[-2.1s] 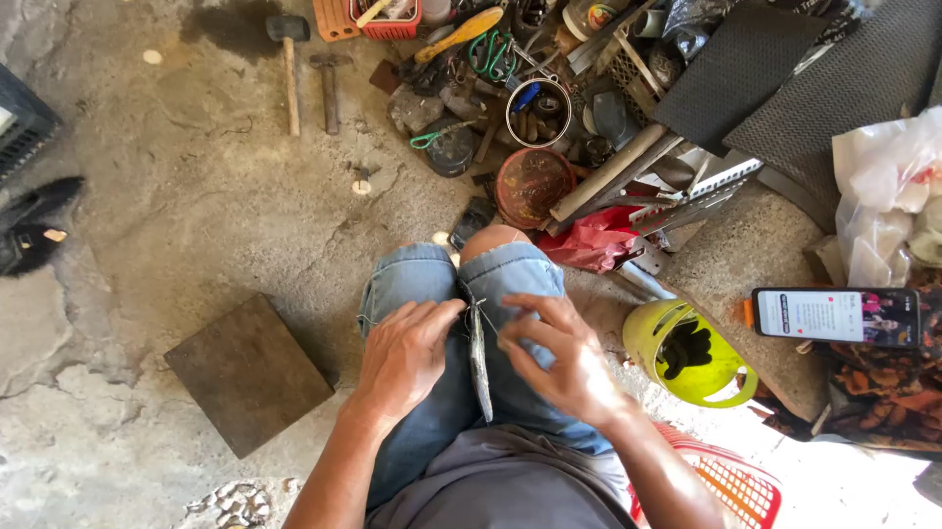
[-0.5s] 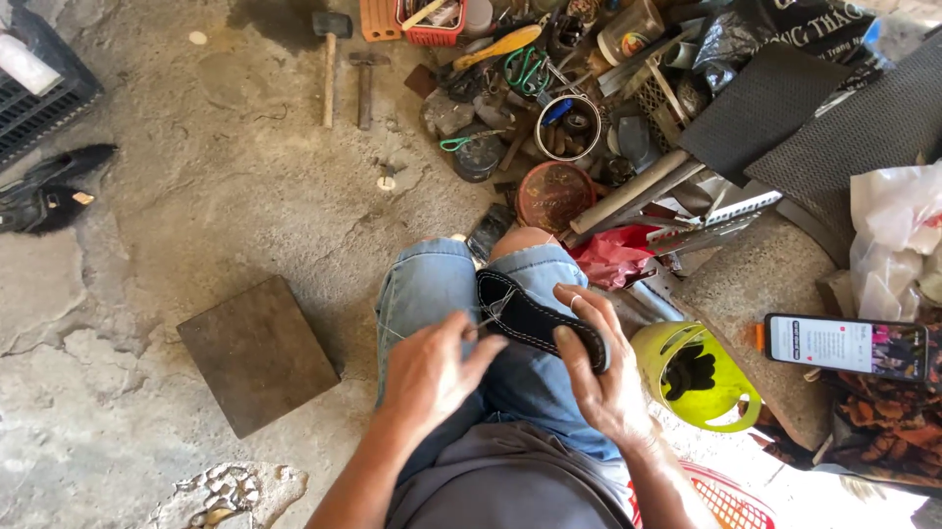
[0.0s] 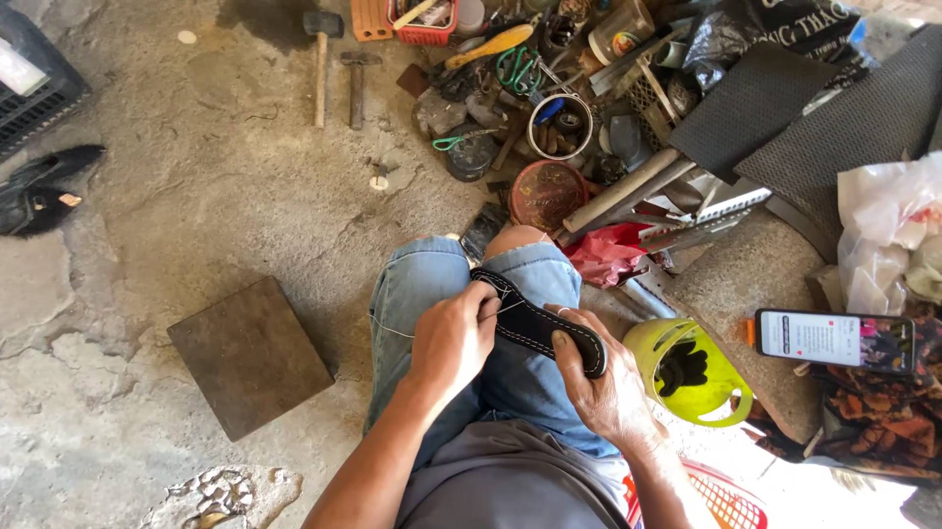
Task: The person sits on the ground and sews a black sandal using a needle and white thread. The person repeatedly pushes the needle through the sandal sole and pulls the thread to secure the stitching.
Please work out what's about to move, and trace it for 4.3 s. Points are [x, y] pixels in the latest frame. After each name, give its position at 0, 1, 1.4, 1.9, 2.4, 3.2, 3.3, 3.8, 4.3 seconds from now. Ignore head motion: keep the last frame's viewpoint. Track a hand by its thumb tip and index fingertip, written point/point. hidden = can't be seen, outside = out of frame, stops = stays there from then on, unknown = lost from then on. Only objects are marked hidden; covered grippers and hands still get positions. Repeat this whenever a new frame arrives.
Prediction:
black sandal sole: [537, 323] [538, 328] [541, 326] [520, 341] [472, 345] [516, 340] [523, 339] [537, 329] [549, 325]
sewing awl needle: [499, 306] [497, 311] [509, 311] [351, 384] [416, 359] [503, 326] [507, 328] [525, 338] [508, 309]
white thread: [395, 329] [504, 301] [509, 300] [421, 331] [413, 318] stops
left hand: [493, 304]/[492, 309] [506, 317]/[490, 321] [511, 316]/[494, 308] [347, 384]/[355, 380] [363, 340]/[357, 311] [495, 332]/[504, 315] [502, 331]/[509, 314] [510, 336]/[521, 313] [506, 335]/[505, 291]
right hand: [560, 337]/[548, 313] [561, 343]/[571, 370] [567, 345]/[584, 379] [527, 357]/[528, 338] [597, 319]/[605, 311] [615, 381]/[593, 362] [584, 426]/[552, 319] [561, 350]/[567, 374] [562, 335]/[564, 314]

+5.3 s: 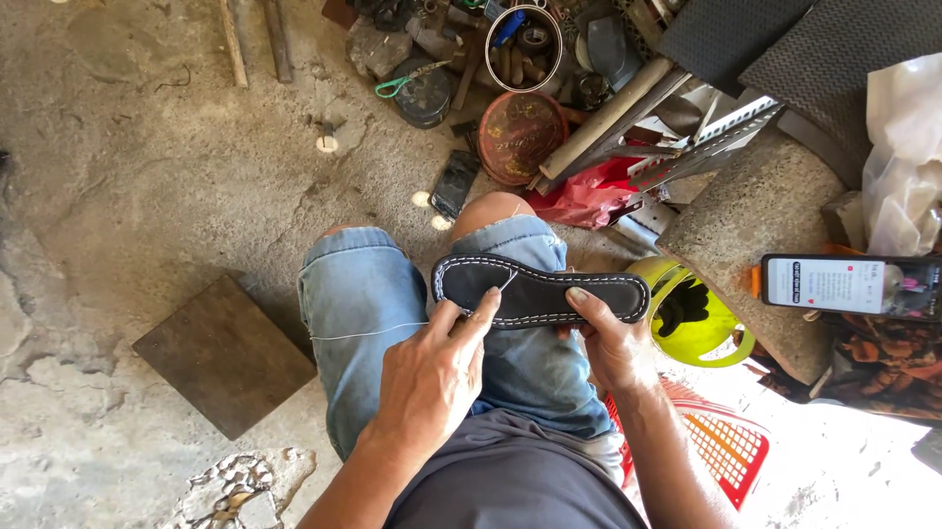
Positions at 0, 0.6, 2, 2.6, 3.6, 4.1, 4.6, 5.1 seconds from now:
black sandal sole: [540, 297] [501, 322] [457, 350] [465, 342] [504, 325] [511, 314] stops
sewing awl needle: [503, 285] [463, 295] [446, 304] [428, 314] [471, 323] [492, 328] [471, 322] [477, 318]
white thread: [368, 332] [368, 332] [458, 314] [453, 307] [448, 302] [356, 336] [462, 302] [355, 339]
left hand: [477, 342]/[498, 290] [434, 338]/[457, 294] [438, 311]/[435, 314] [445, 325]/[402, 340] [423, 333]/[399, 347] [472, 330]/[473, 331] [454, 315]/[438, 340] [475, 341]/[473, 342]
right hand: [575, 292]/[582, 298] [502, 339]/[494, 300] [494, 329]/[481, 335] [477, 321]/[467, 283] [548, 333]/[526, 298] [545, 330]/[539, 332] [549, 327]/[574, 358] [551, 326]/[575, 360]

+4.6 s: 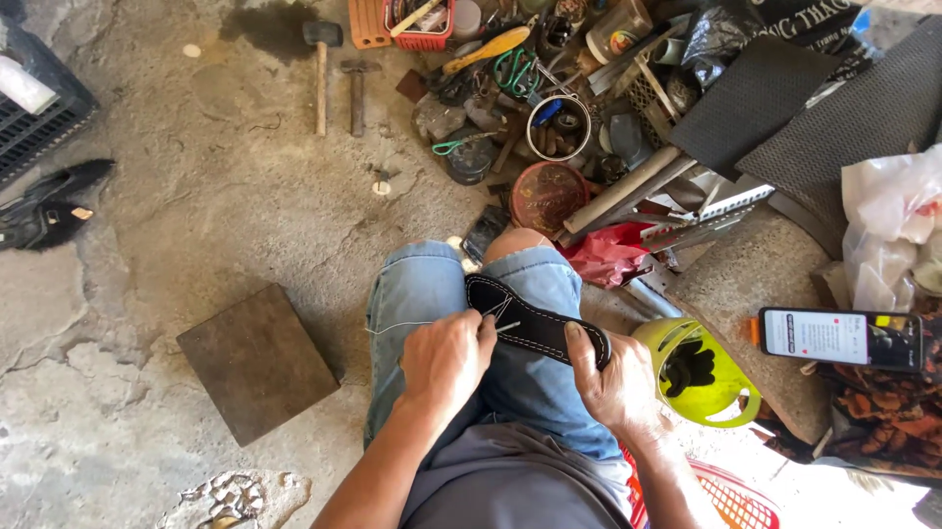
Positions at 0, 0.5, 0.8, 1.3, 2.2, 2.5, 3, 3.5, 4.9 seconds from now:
black sandal sole: [537, 325] [539, 324] [539, 324] [539, 324] [516, 334] [479, 347] [479, 347] [525, 339] [550, 319]
sewing awl needle: [503, 328] [511, 320] [510, 321] [508, 323] [305, 371] [267, 386] [386, 360] [507, 334] [500, 306]
white thread: [497, 309] [406, 323] [403, 323] [501, 307] [402, 334] [463, 313] [407, 329] stops
left hand: [489, 319]/[472, 341] [507, 340]/[505, 341] [520, 317]/[503, 314] [498, 318]/[479, 338] [309, 387]/[318, 383] [293, 376]/[298, 360] [465, 344]/[476, 330] [501, 336]/[506, 317] [483, 352]/[488, 312]
right hand: [573, 332]/[593, 366] [576, 331]/[594, 367] [577, 329]/[595, 363] [580, 332]/[597, 366] [521, 355]/[554, 371] [648, 301]/[663, 328] [492, 317]/[499, 310] [638, 349]/[606, 378] [566, 320]/[563, 345]

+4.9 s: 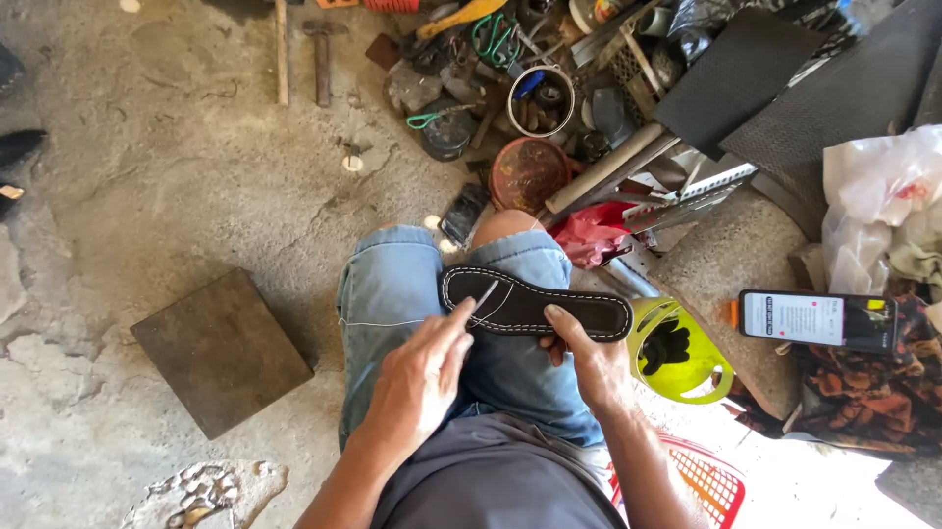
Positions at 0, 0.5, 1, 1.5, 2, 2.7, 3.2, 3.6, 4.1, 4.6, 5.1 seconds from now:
black sandal sole: [536, 307] [535, 305] [529, 308] [512, 312] [480, 336] [480, 336] [480, 336] [480, 336] [518, 323] stops
sewing awl needle: [484, 295] [508, 292] [503, 289] [505, 286] [467, 296] [479, 295] [397, 333] [442, 330] [410, 326] [451, 319] [488, 313]
white thread: [386, 323] [386, 323] [386, 323] [386, 323] [386, 323] [488, 296] [459, 307] [460, 317] [479, 311] [382, 337] [380, 339]
left hand: [467, 344]/[472, 301] [479, 338]/[501, 300] [477, 331]/[497, 291] [470, 307]/[501, 289] [441, 319]/[466, 297] [464, 306]/[472, 301] [417, 344]/[376, 374] [483, 352]/[428, 358] [435, 333]/[424, 348] [497, 334]/[494, 342] [479, 312]/[462, 338]
right hand: [553, 308]/[549, 334] [552, 303]/[546, 323] [536, 313]/[533, 302] [507, 328]/[511, 297] [584, 299]/[597, 278] [497, 305]/[494, 288] [492, 318]/[487, 294] [568, 359]/[558, 369] [545, 330]/[527, 303] [535, 344]/[522, 323] [542, 340]/[554, 368]

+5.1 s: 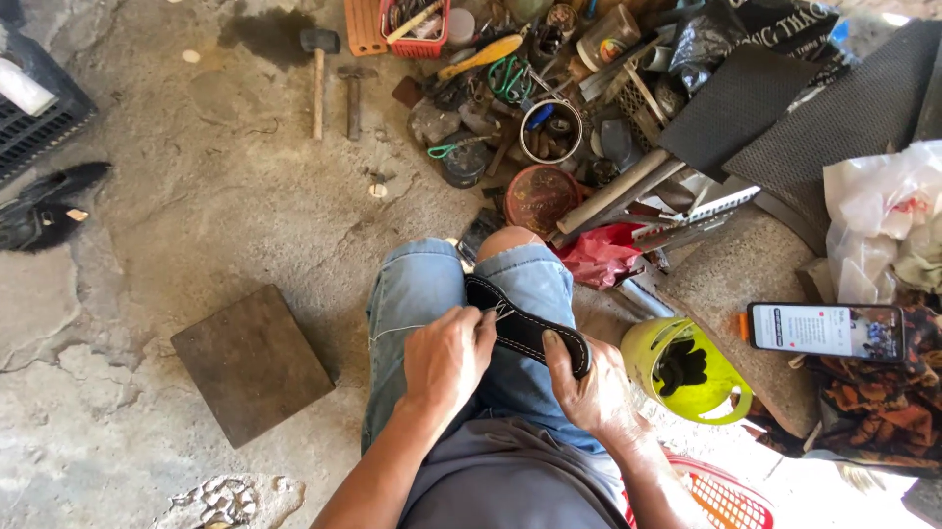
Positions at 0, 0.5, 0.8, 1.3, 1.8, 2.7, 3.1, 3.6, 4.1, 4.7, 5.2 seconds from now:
black sandal sole: [527, 328] [530, 327] [528, 326] [533, 333] [532, 332] [541, 317] [543, 315] [544, 316] [542, 317] [524, 328] [523, 330]
sewing awl needle: [500, 316] [422, 350] [326, 328] [525, 365] [526, 360] [487, 299] [523, 307] [526, 307] [519, 306] [506, 307] [517, 305]
white thread: [400, 329] [469, 324] [419, 315] [402, 312] stops
left hand: [492, 315]/[476, 340] [440, 361]/[436, 373] [318, 341]/[311, 327] [506, 352]/[515, 329] [498, 360]/[516, 328] [468, 335]/[478, 307] [496, 351]/[515, 314] [499, 351]/[518, 314] [495, 345]/[513, 313] [483, 333]/[504, 309] [486, 326]/[509, 307]
right hand: [551, 340]/[563, 369] [557, 338]/[563, 361] [556, 336]/[574, 366] [543, 372]/[550, 363] [664, 331]/[611, 328] [583, 315]/[568, 351] [588, 313]/[578, 334] [585, 313]/[574, 346] [580, 318]/[565, 340] [528, 348]/[526, 316] [530, 386]/[537, 320]

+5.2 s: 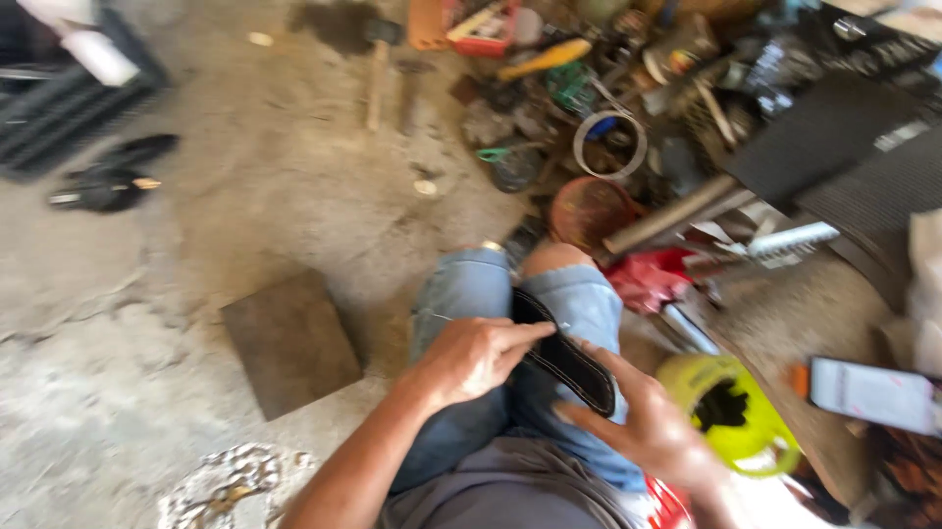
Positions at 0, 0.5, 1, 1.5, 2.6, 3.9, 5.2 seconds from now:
black sandal sole: [562, 353] [554, 351] [554, 352] [555, 355] [573, 349] [570, 356] [502, 369]
sewing awl needle: [559, 328] [540, 325] [542, 328] [523, 332] [509, 337] [542, 337] [309, 381]
white thread: [437, 314] [437, 314] [422, 318] [429, 312] [533, 337] [431, 323] [424, 353]
left hand: [526, 345]/[551, 328] [518, 337]/[526, 329] [530, 336]/[521, 337] [535, 344]/[505, 338] [507, 348]/[489, 352] [534, 329]/[518, 338] [332, 380]/[324, 392]
right hand: [564, 413]/[579, 345] [570, 352]/[567, 330] [574, 344]/[568, 327] [573, 347]/[570, 307] [610, 367]/[617, 401] [600, 383]/[616, 421] [685, 371]/[672, 375]

